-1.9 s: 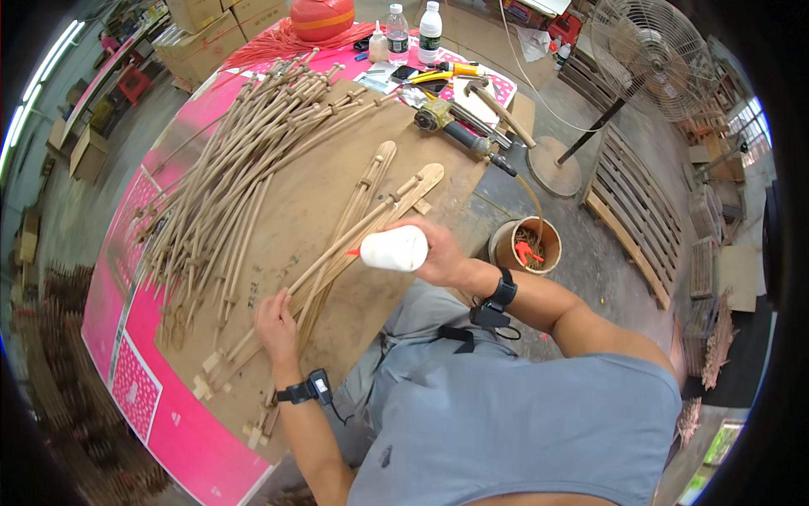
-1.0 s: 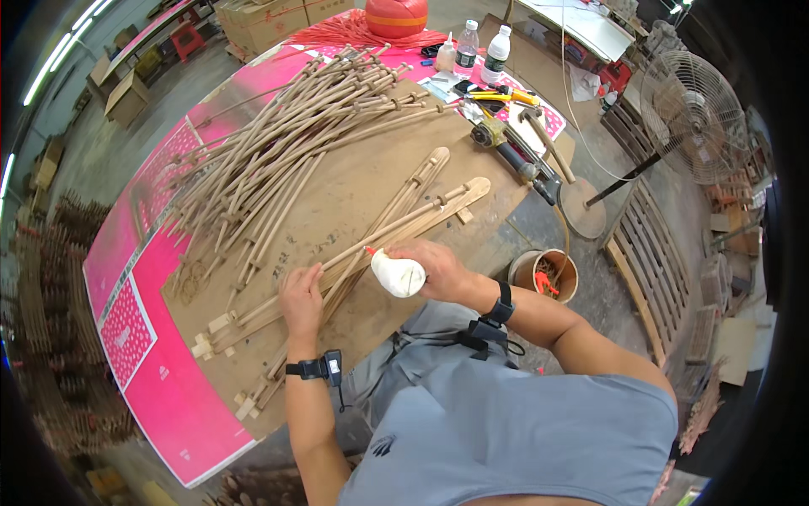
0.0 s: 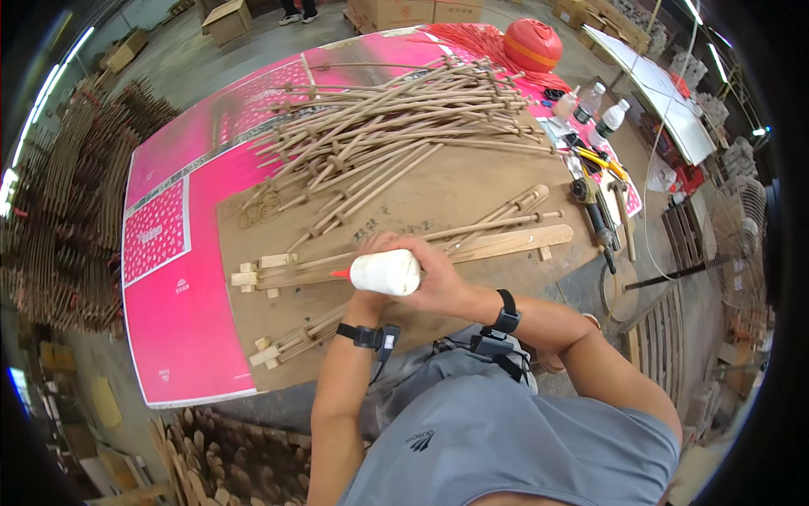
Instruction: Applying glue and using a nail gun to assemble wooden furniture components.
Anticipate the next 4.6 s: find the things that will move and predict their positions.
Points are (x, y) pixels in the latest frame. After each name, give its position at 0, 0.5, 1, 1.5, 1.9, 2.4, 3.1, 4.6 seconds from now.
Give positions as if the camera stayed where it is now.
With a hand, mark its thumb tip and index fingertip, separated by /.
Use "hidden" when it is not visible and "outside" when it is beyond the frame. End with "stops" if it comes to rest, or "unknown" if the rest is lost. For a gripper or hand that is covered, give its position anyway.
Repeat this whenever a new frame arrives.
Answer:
white glue bottle with red nozzle: (383, 272) (327, 279) (325, 281) (323, 283) (325, 284) (403, 253) (482, 282) (484, 281)
crossed wooden frame with rods: (445, 252) (425, 252) (431, 254) (431, 253) (431, 253) (407, 269) (442, 251) (442, 249)
left hand: (412, 261)/(411, 242) (409, 260)/(412, 238) (413, 258)/(414, 235) (409, 256)/(416, 235) (410, 258)/(417, 236) (399, 254)/(400, 242) (392, 261)/(394, 253) (388, 255)/(388, 248)
right hand: (382, 291)/(385, 250) (354, 282)/(332, 257) (361, 281)/(332, 259) (355, 280)/(328, 261) (357, 278)/(332, 261) (414, 251)/(410, 236) (476, 275)/(455, 289) (507, 282)/(497, 307)

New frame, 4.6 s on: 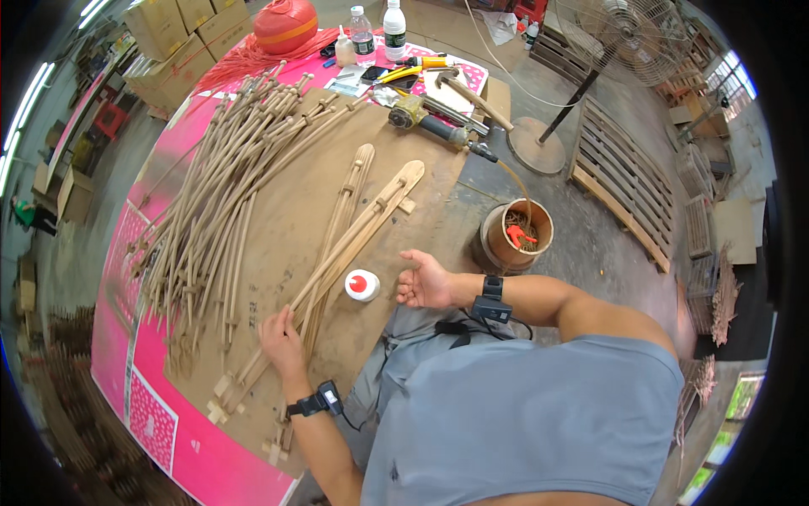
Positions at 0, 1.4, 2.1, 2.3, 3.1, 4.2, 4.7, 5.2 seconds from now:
pneumatic nail gun: (432, 124) (414, 103) (326, 241) (326, 241) (329, 236) (386, 149) (418, 122) (427, 122)
crossed wooden frame with rods: (326, 272) (327, 284) (319, 295) (318, 296) (319, 295) (324, 281) (325, 274) (295, 261)
left hand: (288, 315)/(285, 309) (299, 314)/(296, 308) (299, 311)/(297, 305) (299, 310)/(296, 305) (300, 309)/(296, 304) (296, 311)/(294, 305) (322, 331)/(286, 298) (297, 322)/(259, 291)
right hand: (402, 251)/(408, 280) (407, 110)/(418, 100) (355, 254)/(352, 237) (357, 255)/(354, 236) (355, 254)/(353, 237) (403, 170)/(401, 157) (431, 140)/(422, 116) (427, 148)/(425, 121)

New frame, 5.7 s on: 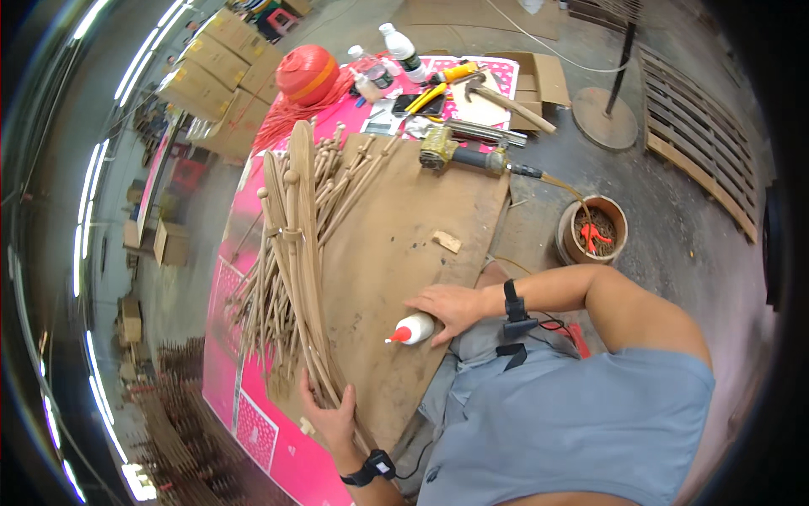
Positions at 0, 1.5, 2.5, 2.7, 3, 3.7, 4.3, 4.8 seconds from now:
white glue bottle with red nozzle: (413, 329) (397, 282) stops
crossed wooden frame with rods: (307, 297) (374, 454) (378, 476) (378, 475) (380, 458) (395, 420) (403, 428) (409, 423)
rubber band: hidden hidden hidden (325, 410) (361, 410) (386, 405) (411, 399) (350, 358)
left hand: (349, 390)/(303, 372) (358, 468)/(349, 454) (368, 488)/(367, 473) (366, 486)/(366, 469) (364, 468)/(370, 449) (376, 426)/(377, 400) (387, 430)/(389, 403) (394, 424)/(397, 402)
right hand: (434, 340)/(407, 304) (407, 472)/(399, 465) (309, 393)/(300, 385) (324, 408)/(321, 406) (366, 407)/(358, 406) (400, 391)/(392, 390) (419, 401)/(414, 411) (364, 383)/(325, 359)

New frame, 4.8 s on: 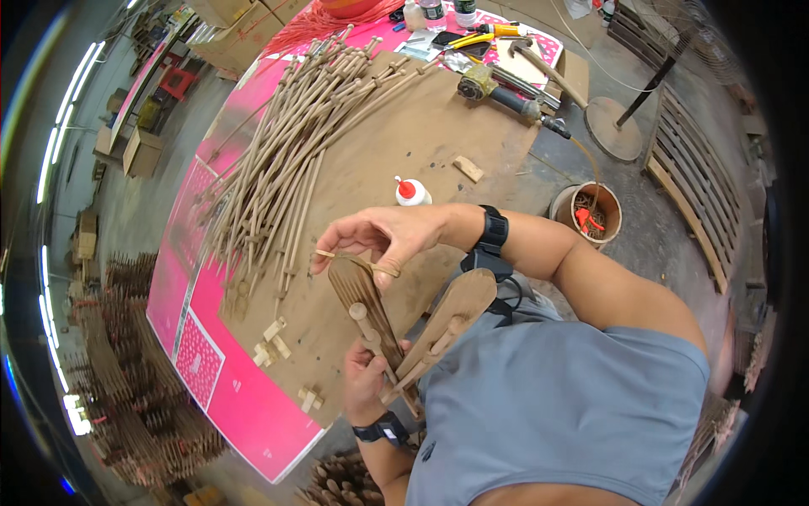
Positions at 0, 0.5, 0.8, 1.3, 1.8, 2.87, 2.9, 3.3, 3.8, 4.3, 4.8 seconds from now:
crossed wooden frame with rods: (397, 361) (404, 355) (405, 352) (399, 358) (403, 316) (400, 304) (399, 302) (378, 306) (351, 287) (273, 329) (223, 408)
rubber band: (358, 261) (362, 232) (375, 310) (388, 272) (384, 303) hidden hidden hidden hidden hidden hidden
left hand: (380, 359)/(384, 335) (387, 352)/(390, 328) (390, 349)/(396, 326) (384, 362)/(382, 340) (405, 329)/(393, 319) (394, 307)/(378, 280) (398, 302)/(382, 275) (369, 379)/(347, 385) (416, 402)/(384, 408) (390, 420)/(376, 432) (312, 439)/(313, 448)
right hand: (375, 291)/(321, 261) (396, 263)/(318, 240) (414, 340)/(341, 309) (394, 230)/(402, 237) (381, 274)/(387, 262) (420, 363)/(409, 354) (415, 361)/(407, 355) (393, 319)/(378, 308) (343, 277)/(337, 272) (327, 343)/(307, 335) (394, 309)/(374, 297)

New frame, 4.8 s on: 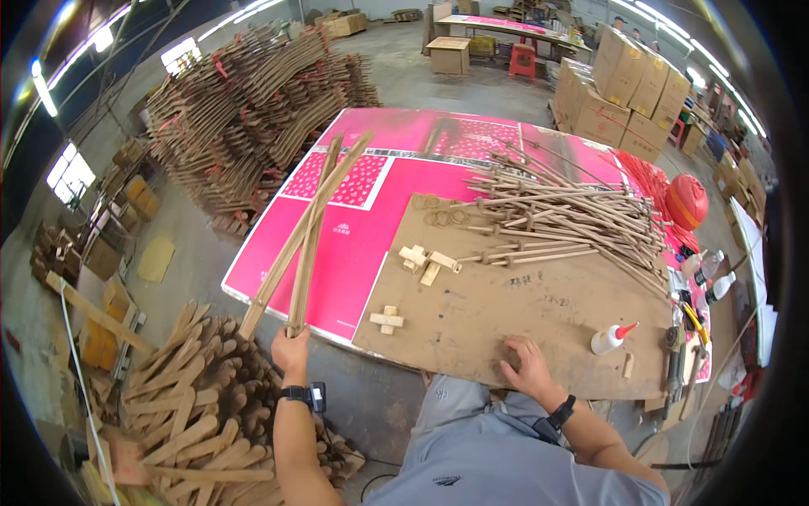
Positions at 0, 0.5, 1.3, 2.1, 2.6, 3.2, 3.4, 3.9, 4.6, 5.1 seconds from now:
white glue bottle with red nozzle: (608, 339) (608, 339) (608, 339) (608, 339) (608, 339) (608, 339) (608, 339) (608, 339) (578, 375) (582, 375)
crossed wooden frame with rods: (312, 218) (328, 224) stops
plain crossed wooden slats: hidden hidden (199, 469) (190, 440) (299, 271) (464, 272) (476, 312) (465, 281) (536, 338) (545, 334)
left hand: (307, 325)/(291, 327) (316, 322)/(297, 329) (248, 455)/(246, 470) (226, 406)/(230, 400) (477, 361)/(471, 344) (476, 324)/(483, 301) (419, 300)/(452, 253) (409, 300)/(421, 257) (496, 339)/(500, 302) (515, 351)/(526, 306)
right hand: (504, 365)/(510, 344) (505, 366)/(508, 348) (518, 354)/(519, 339) (505, 362)/(505, 345) (505, 384)/(485, 368) (593, 385)/(581, 381) (619, 385)/(601, 383) (577, 371)/(614, 341) (546, 385)/(562, 365) (548, 389)/(566, 366)

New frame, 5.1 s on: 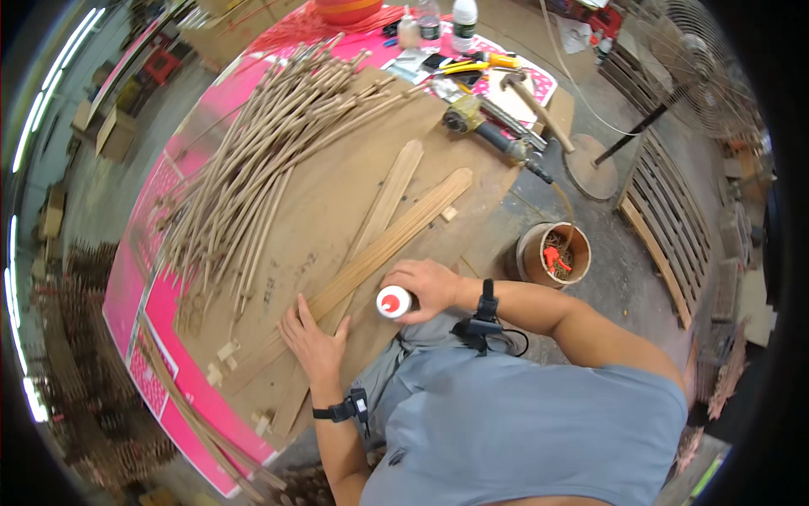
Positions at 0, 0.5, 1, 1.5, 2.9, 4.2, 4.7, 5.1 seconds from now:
left hand: (345, 321)/(299, 296) (299, 318)/(292, 311) (306, 306)/(303, 302) (348, 319)/(313, 289) (349, 315)/(315, 284) (313, 276)/(310, 276) (324, 270)/(320, 272) (313, 303)/(309, 307)

